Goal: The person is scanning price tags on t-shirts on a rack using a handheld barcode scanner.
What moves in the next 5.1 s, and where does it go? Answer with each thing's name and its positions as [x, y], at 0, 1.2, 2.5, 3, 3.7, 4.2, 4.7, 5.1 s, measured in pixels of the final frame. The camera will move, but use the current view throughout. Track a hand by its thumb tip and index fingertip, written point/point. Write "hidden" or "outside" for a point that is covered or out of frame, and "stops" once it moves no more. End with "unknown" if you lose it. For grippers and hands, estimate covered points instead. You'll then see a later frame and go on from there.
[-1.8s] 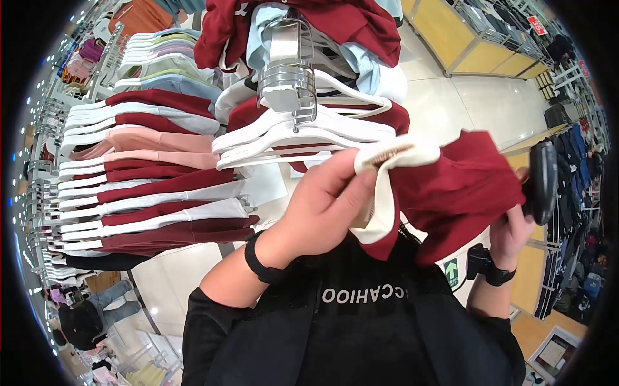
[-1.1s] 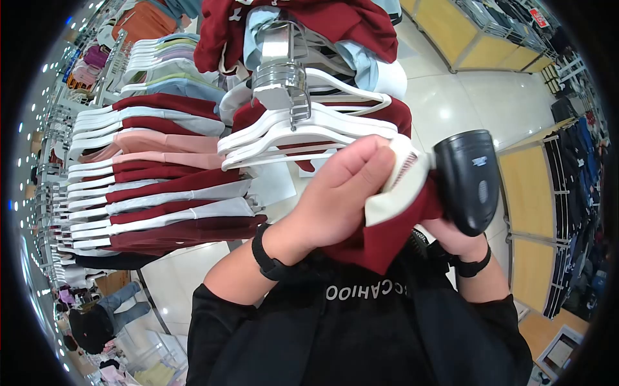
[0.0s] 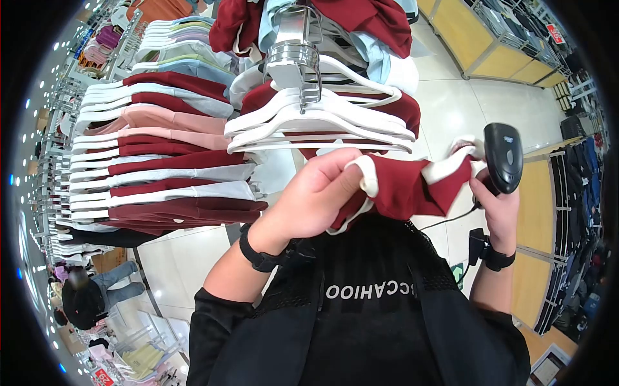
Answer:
black handheld barcode scanner: [503, 158] [487, 163] [416, 146] [375, 153] [430, 148] [482, 167] [401, 186] [395, 187]
maroon t-shirt with cream trim: [406, 186] [361, 179] [307, 197] [291, 202] [290, 198] [274, 188] [291, 181] [294, 179]
white hanger with metal hook: [308, 122] [308, 122] [308, 122] [299, 122] [323, 139] [402, 175] [338, 196] [332, 197]
left hand: [362, 165]/[376, 180] [278, 180]/[274, 169] [278, 210]/[289, 210] [276, 217]/[283, 218] [268, 206]/[276, 207] [259, 183]/[269, 181] [271, 212]/[296, 195] [294, 204]/[302, 184]
right hand: [473, 182]/[483, 152] [452, 190]/[456, 172] [395, 172]/[401, 143] [364, 176]/[365, 134] [403, 178]/[409, 152] [457, 193]/[464, 170] [385, 214]/[383, 177] [380, 214]/[378, 180]

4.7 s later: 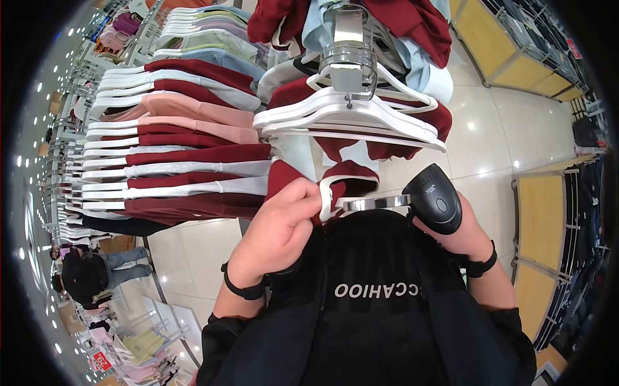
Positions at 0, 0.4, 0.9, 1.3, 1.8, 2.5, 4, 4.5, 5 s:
black handheld barcode scanner: [433, 198] [428, 198] [422, 197] [450, 193] [456, 193] [452, 188] [451, 197] [447, 196] [440, 195]
maroon t-shirt with cream trim: [329, 185] [334, 185] [339, 191] [336, 179] [332, 178] [341, 187] [336, 187] [339, 188] [356, 186]
white hanger with metal hook: [372, 204] [368, 205] [367, 196] [382, 185] [392, 185] [401, 182] [392, 191] [386, 190] [381, 194]
left hand: [306, 216]/[334, 200] [331, 210]/[343, 191] [342, 203]/[343, 182] [305, 183]/[320, 165] [293, 181]/[308, 165] [307, 181]/[306, 168] [327, 201]/[323, 170] [321, 191]/[309, 186] [337, 181]/[345, 174]
right hand: [415, 224]/[417, 188] [411, 224]/[412, 190] [407, 224]/[408, 189] [424, 213]/[428, 181] [431, 217]/[433, 185] [428, 212]/[432, 193] [426, 219]/[427, 185] [421, 216]/[423, 182] [416, 217]/[418, 186]

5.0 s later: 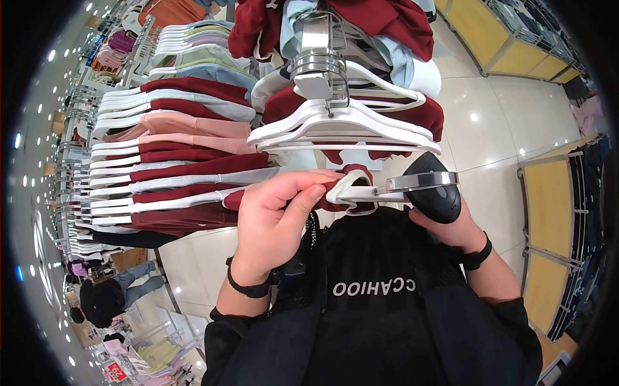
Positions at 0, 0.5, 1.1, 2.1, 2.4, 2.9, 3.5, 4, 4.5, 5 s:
black handheld barcode scanner: [432, 190] [439, 190] [436, 187] [449, 180] [435, 183] [393, 187] [479, 160] [487, 178] [499, 168] [428, 187]
maroon t-shirt with cream trim: [339, 188] [327, 188] [331, 190] [331, 198] [323, 198] [343, 205] [352, 210] [348, 206] [361, 202] [349, 181]
white hanger with metal hook: [372, 194] [376, 187] [375, 186] [345, 198] [352, 223] [363, 242] [287, 216] [284, 205] [307, 202] [303, 204]
left hand: [319, 184]/[328, 177] [309, 184]/[314, 167] [314, 196]/[310, 177] [311, 206]/[306, 190] [317, 224]/[311, 205] [320, 250]/[306, 218] [244, 230]/[239, 212] [239, 216]/[233, 205] [280, 212]/[272, 200] [266, 211]/[261, 201]
right hand: [409, 215]/[409, 182] [414, 215]/[414, 179] [414, 214]/[414, 180] [433, 209]/[427, 179] [425, 209]/[419, 188] [391, 214]/[388, 190] [459, 192]/[460, 175] [465, 209]/[471, 192] [468, 198]/[476, 185] [422, 199]/[414, 168]

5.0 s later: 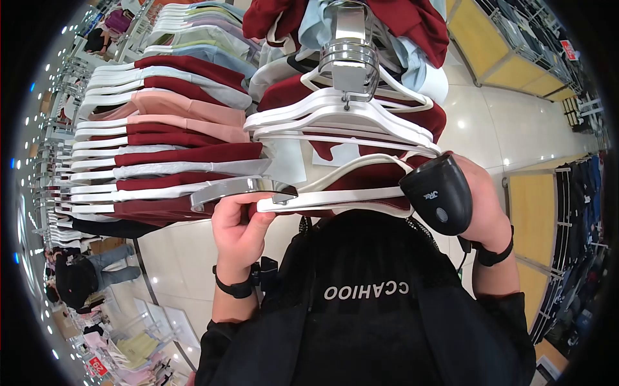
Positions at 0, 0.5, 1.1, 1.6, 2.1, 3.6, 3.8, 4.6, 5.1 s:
black handheld barcode scanner: [438, 193] [452, 182] [435, 187] [473, 174] [472, 179] [503, 202] [512, 216] [516, 172] [438, 110]
maroon t-shirt with cream trim: [363, 180] [348, 188] [353, 189] [350, 191] [361, 187] [370, 180] [390, 183] [435, 165] [371, 118]
white hanger with metal hook: [309, 201] [304, 196] [319, 198] [355, 166] [367, 164] [437, 182] [453, 187] [453, 128] [354, 89]
bunch of white hangers: [345, 111] [345, 111] [345, 111] [345, 111] [345, 111] [350, 115] [351, 116] [357, 144] [358, 139]
left hand: [269, 206]/[264, 195] [260, 205]/[255, 191] [286, 203]/[280, 188] [278, 189]/[272, 171] [282, 184]/[285, 168] [321, 119]/[311, 85] [317, 119]/[316, 96] [315, 138]/[329, 117] [324, 135]/[333, 117]
right hand: [430, 204]/[426, 172] [441, 193]/[437, 165] [427, 200]/[422, 170] [456, 185]/[459, 153] [461, 190]/[462, 160] [494, 208]/[498, 190] [508, 221]/[512, 203] [505, 177]/[512, 164] [434, 123]/[436, 106]

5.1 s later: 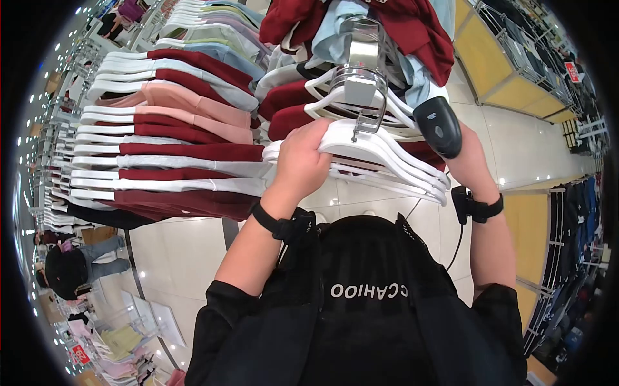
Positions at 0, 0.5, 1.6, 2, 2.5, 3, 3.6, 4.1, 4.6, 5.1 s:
black handheld barcode scanner: [438, 126] [439, 106] [460, 153] [450, 150] [497, 103] outside hidden hidden [567, 168] [514, 201]
maroon t-shirt with cream trim: [372, 130] [365, 116] [342, 110] stops
maroon t-shirt with white lettering: [387, 19] [387, 19] [387, 19] [387, 19] [387, 19] outside outside [534, 57] [459, 162] [399, 202]
white hanger with metal hook: [360, 101] [356, 94] [351, 83] stops
bunch of white hangers: [360, 150] [362, 143] [371, 141] [361, 138] [359, 137] [357, 134] [361, 134] [361, 137] [339, 115] [339, 115]
left hand: [328, 143]/[338, 126] [327, 141]/[337, 121] [329, 137]/[336, 118] [321, 131]/[331, 114] [323, 134]/[333, 112] [325, 134]/[335, 110] [328, 131]/[335, 112] [327, 139]/[334, 114] [386, 217]/[383, 165] [360, 201]/[367, 162]
right hand: [434, 139]/[437, 123] [430, 127]/[435, 109] [450, 165]/[450, 153] [437, 160]/[438, 150] [468, 114]/[466, 101] outside unknown

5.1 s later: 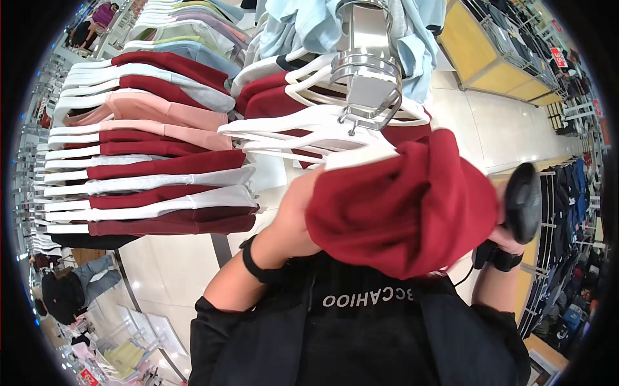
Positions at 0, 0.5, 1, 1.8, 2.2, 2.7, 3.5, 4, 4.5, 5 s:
black handheld barcode scanner: [522, 203] [442, 216] [467, 167] [475, 189] [456, 190] [458, 179] [435, 178] [414, 185] [410, 185] [433, 183]
maroon t-shirt with white lettering: [401, 207] [355, 210] [349, 206] [385, 223] [344, 206] [355, 205] [291, 197] [307, 207] stops
white hanger with metal hook: [343, 142] [343, 142] [343, 142] [343, 142] [343, 142] [343, 142] [343, 142] [326, 131] [324, 141] [349, 136]
left hand: [361, 215]/[368, 170] [362, 213]/[370, 196] [290, 201]/[302, 184] [341, 241]/[335, 233] [278, 203]/[287, 190] [293, 223]/[290, 216] [301, 221]/[297, 216] [304, 226]/[300, 220] [307, 226]/[305, 218] [302, 216]/[299, 212]
right hand: [470, 227]/[483, 199] [394, 273]/[398, 198] [434, 200]/[433, 169] [437, 237]/[440, 199] [436, 200]/[444, 177] [433, 212]/[436, 187] [423, 188]/[425, 165] [405, 196]/[397, 165] [400, 213]/[396, 187] [413, 210]/[417, 180]

